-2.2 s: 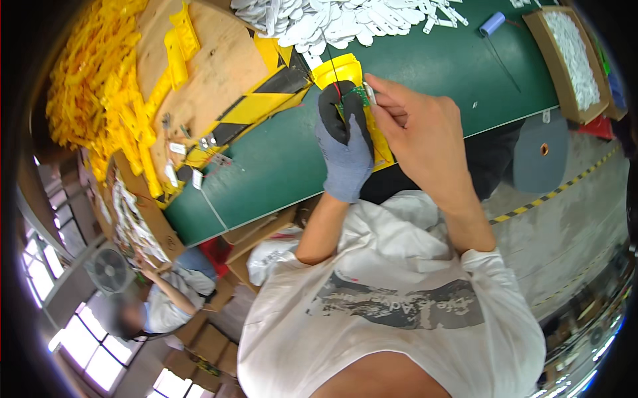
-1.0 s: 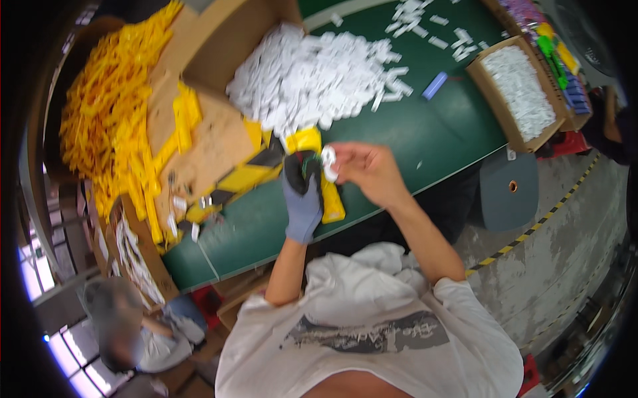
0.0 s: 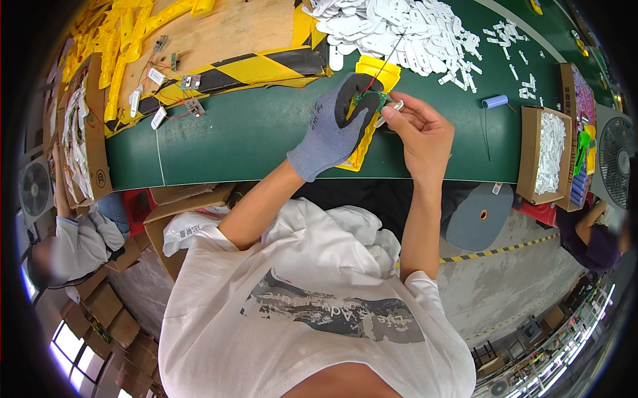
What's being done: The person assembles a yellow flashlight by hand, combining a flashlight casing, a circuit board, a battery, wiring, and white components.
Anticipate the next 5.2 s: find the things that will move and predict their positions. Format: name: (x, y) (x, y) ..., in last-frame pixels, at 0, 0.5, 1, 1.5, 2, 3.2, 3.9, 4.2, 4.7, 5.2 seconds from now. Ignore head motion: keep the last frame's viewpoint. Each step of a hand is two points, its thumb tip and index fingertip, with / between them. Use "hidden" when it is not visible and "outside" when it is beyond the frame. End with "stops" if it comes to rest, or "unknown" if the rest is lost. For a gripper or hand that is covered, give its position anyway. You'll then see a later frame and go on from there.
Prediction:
yellow flashlight casing: (367, 114) (363, 112) (366, 111) (367, 109) (364, 111) (361, 113) (357, 112) (351, 111) (349, 118) (354, 122)
green circuit board with wires: (373, 98) (371, 96) (374, 97) (373, 95) (375, 95) (370, 95) (363, 95) (343, 96) (329, 104) hidden
white oval switch cover: (390, 112) (382, 102) (387, 101) (384, 99) (383, 94) (379, 95) (375, 98) (366, 97) (340, 96) hidden
left hand: (372, 103)/(370, 85) (370, 98)/(366, 84) (374, 103)/(370, 86) (369, 102)/(368, 85) (367, 99)/(365, 83) (369, 96)/(365, 86) (365, 100)/(364, 85) (356, 99)/(355, 80) (261, 156)/(242, 120) (354, 138)/(360, 123)
right hand: (385, 113)/(390, 96) (373, 120)/(387, 90) (379, 117)/(393, 90) (375, 113)/(389, 91) (380, 108)/(390, 91) (377, 110)/(380, 86) (375, 112)/(380, 88) (363, 123)/(374, 85) (368, 149)/(383, 98) (370, 147)/(388, 86)

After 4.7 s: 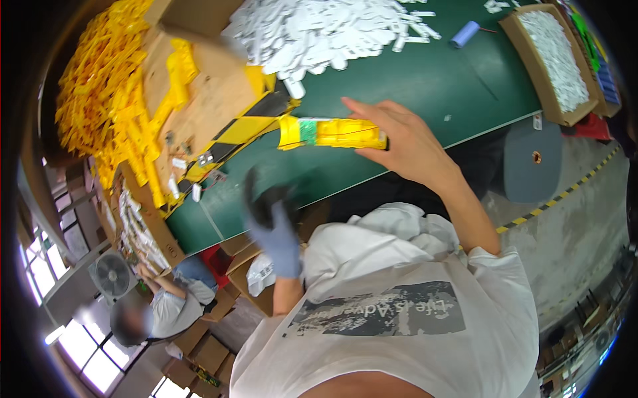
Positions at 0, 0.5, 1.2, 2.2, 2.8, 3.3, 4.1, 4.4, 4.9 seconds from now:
yellow flashlight casing: (332, 133) (338, 137) (339, 142) (340, 143) (344, 141) (348, 137) stops
green circuit board with wires: (308, 131) hidden hidden (325, 151) (332, 149) (329, 150) (328, 146) (329, 149) (328, 142)
purple battery with wires: (465, 34) (465, 34) (465, 34) (361, 130) (363, 132) (359, 134) (358, 131) stops
small white plastic strip: hidden hidden hidden hidden hidden (420, 30) (402, 111) (389, 117) (386, 111)
left hand: (277, 197)/(251, 175) (348, 147)/(345, 132) (328, 155)/(322, 147) (337, 145)/(332, 135) (349, 148)/(341, 132) (345, 149)/(335, 131) (349, 150)/(331, 126) (349, 153)/(334, 127) (345, 149)/(329, 122)
right hand: (367, 151)/(348, 100) (368, 147)/(344, 88) (374, 153)/(351, 119) (376, 133)/(363, 118) (383, 114)/(366, 92) (412, 34)/(419, 25) (417, 119)/(418, 113) (404, 135)/(394, 125) (409, 137)/(378, 125)

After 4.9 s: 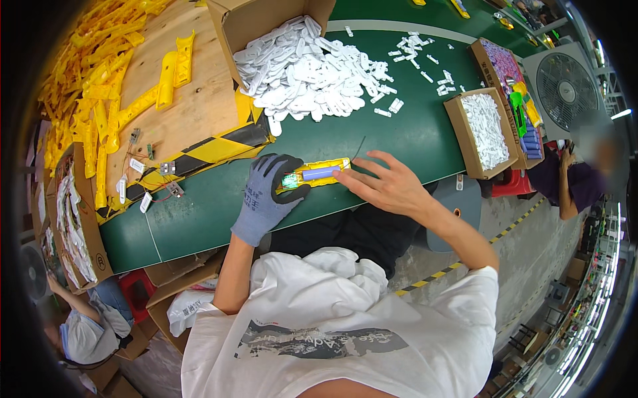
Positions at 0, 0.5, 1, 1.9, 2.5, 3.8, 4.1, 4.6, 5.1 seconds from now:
yellow flashlight casing: (312, 174) (319, 187) outside outside stops
green circuit board with wires: (291, 181) (299, 187) outside hidden hidden hidden hidden hidden hidden
purple battery with wires: (320, 173) (329, 188) (381, 10) outside stops
small white plastic strip: (346, 163) (357, 191) hidden hidden hidden hidden hidden hidden hidden
yellow flashlight casing: hidden hidden hidden hidden hidden (132, 222) (158, 240) hidden hidden
yellow flashlight casing: hidden hidden hidden hidden hidden (110, 127) (110, 127) (115, 146) (160, 148)
circuit board with wires and white tab: (167, 168) (167, 168) (167, 168) (167, 168) (167, 168) (151, 187) (147, 209) (327, 161) (416, 170)
left hand: (304, 190)/(298, 164) (307, 203)/(302, 165) (317, 211)/(322, 176) (316, 207)/(322, 177) (305, 203)/(310, 178) (138, 238)/(130, 207) (161, 257)/(150, 218) (124, 172)/(108, 172) (164, 164)/(147, 147)
right hand: (358, 187)/(339, 173) (347, 200)/(334, 174) (382, 21)/(393, 14) (473, 225)/(478, 191) (547, 287)/(559, 278) (178, 172)/(167, 157) (181, 169)/(175, 160) (358, 135)/(360, 125) (346, 157)/(352, 137)

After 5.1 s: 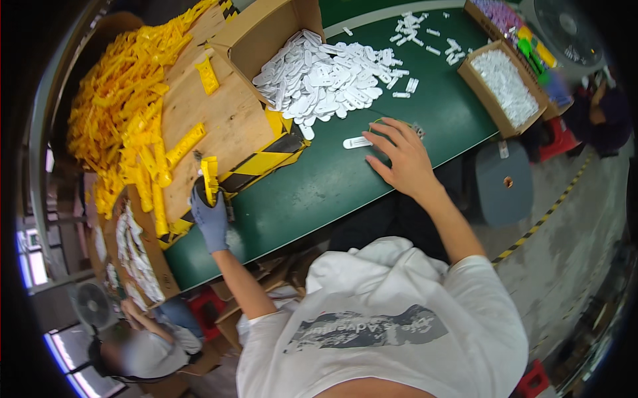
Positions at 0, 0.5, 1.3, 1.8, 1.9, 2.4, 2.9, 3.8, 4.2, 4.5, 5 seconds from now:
yellow flashlight casing: (210, 180) (211, 174) (284, 185) (311, 173) (320, 169) (332, 200) (337, 200) (347, 192) (350, 190) (344, 189) (333, 189)
circuit board with wires and white tab: (416, 131) (416, 131) (410, 164) (418, 206) (419, 214) (397, 211) (398, 193) (382, 220) (388, 215) (389, 214) (400, 222)
bunch of purple batteries: hidden hidden hidden hidden hidden hidden (498, 16) (440, 61) stops
purple battery with wires: hidden hidden hidden hidden hidden hidden hidden hidden (484, 33) (462, 33) (416, 7)
left hand: (217, 193)/(198, 182) (212, 170)/(216, 159) (292, 180)/(270, 174) (303, 169)/(319, 149) (310, 162)/(327, 147) (342, 197)/(331, 183) (350, 197)/(337, 183) (363, 195)/(354, 178) (365, 195)/(350, 176) (358, 193)/(343, 174) (349, 186)/(338, 171)
right hand: (378, 150)/(377, 130) (366, 152)/(366, 145) (355, 162)/(364, 145) (353, 190)/(341, 165) (357, 195)/(348, 163) (493, 15)/(508, 23) (491, 11)/(497, 19) (467, 27)/(475, 30) (480, 36)/(482, 22) (463, 36)/(463, 24) (433, 14)/(435, 16)

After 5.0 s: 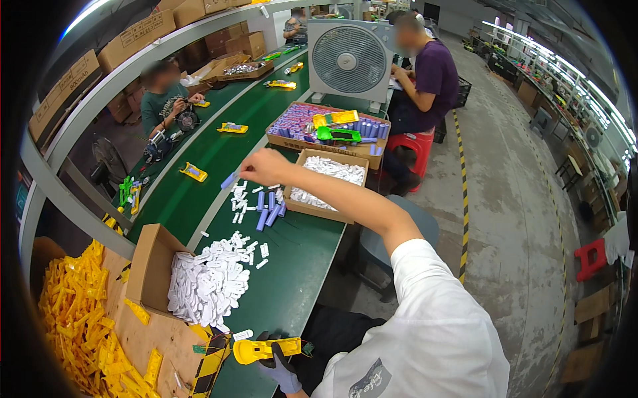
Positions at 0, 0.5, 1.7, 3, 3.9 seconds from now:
yellow flashlight casing: (267, 349) (255, 339) (226, 364) (267, 349) (266, 350)
circuit board with wires and white tab: (307, 348) (308, 342) (293, 349) (264, 342) (264, 344)
purple battery with wires: (229, 180) (263, 247) (258, 257) stops
left hand: (273, 343)/(260, 336) (248, 341)/(250, 330) (229, 360)/(212, 354) (264, 347)/(262, 339) (249, 352)/(251, 335)
right hand: (243, 177)/(246, 175) (271, 231)/(266, 222) (286, 345)/(292, 346) (268, 338)/(267, 334) (270, 340)/(269, 336)

